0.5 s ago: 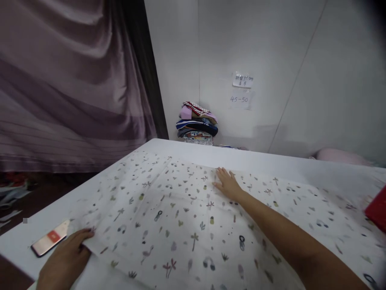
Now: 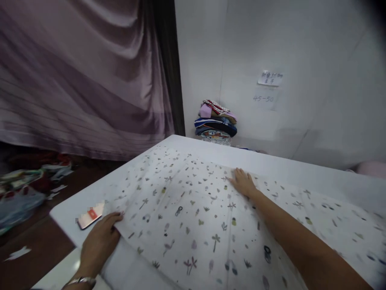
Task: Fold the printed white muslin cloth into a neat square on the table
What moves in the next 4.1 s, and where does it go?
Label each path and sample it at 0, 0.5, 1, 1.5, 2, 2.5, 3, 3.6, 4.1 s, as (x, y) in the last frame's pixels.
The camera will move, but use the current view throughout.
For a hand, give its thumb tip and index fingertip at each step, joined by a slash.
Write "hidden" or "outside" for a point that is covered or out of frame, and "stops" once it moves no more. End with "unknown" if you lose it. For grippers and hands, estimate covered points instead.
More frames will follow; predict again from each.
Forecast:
white printed muslin cloth: (220, 209) (213, 204) (217, 215) (301, 237) (303, 260) (299, 249) (295, 245) (311, 259) (318, 264)
left hand: (116, 228)/(123, 218) (114, 230)/(123, 219) (124, 206)/(134, 194) outside outside outside outside/(351, 278) outside outside

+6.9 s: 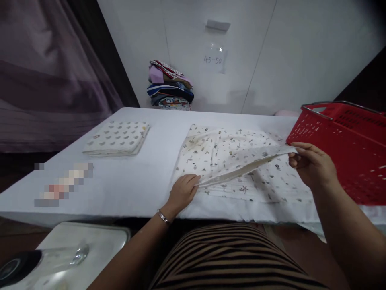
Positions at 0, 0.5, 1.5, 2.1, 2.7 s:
left hand: (196, 185)/(200, 178) (212, 190)/(211, 191) (204, 191)/(212, 188) (190, 184)/(196, 180) (197, 185)/(201, 179)
right hand: (296, 152)/(295, 145) (294, 152)/(292, 146) (290, 177)/(292, 178) (304, 153)/(304, 145) (323, 176)/(325, 170)

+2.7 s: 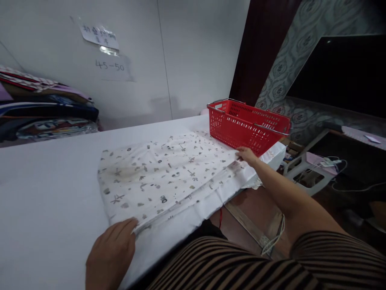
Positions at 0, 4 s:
white printed muslin cloth: (175, 169) (119, 124)
left hand: (130, 233)/(136, 220) outside
right hand: (236, 153)/(236, 148) (192, 128)/(190, 128)

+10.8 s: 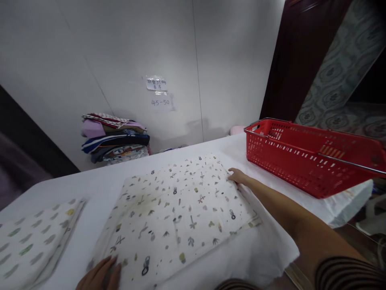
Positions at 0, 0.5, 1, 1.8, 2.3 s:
right hand: (227, 179)/(227, 171) (224, 174)/(227, 168) (227, 173)/(226, 166) (234, 187)/(237, 177) (238, 196)/(237, 183)

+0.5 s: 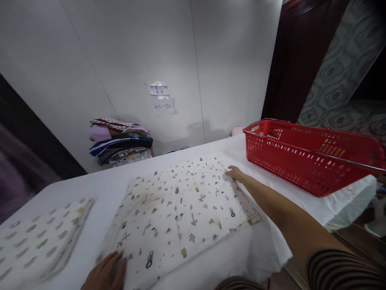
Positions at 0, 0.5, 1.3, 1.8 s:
right hand: (225, 173)/(228, 168) (228, 173)/(227, 166) (234, 186)/(237, 176) (238, 194)/(238, 182)

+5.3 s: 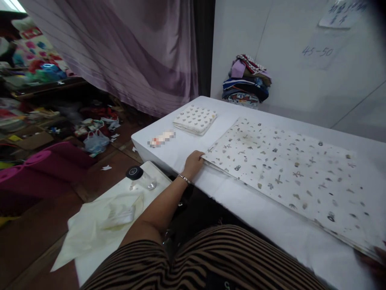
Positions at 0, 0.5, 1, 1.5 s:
white printed muslin cloth: (280, 168) (278, 163) (274, 161) (266, 164)
left hand: (201, 158)/(205, 155) (198, 158)/(202, 155) (214, 147)/(216, 143) (233, 144)/(228, 138)

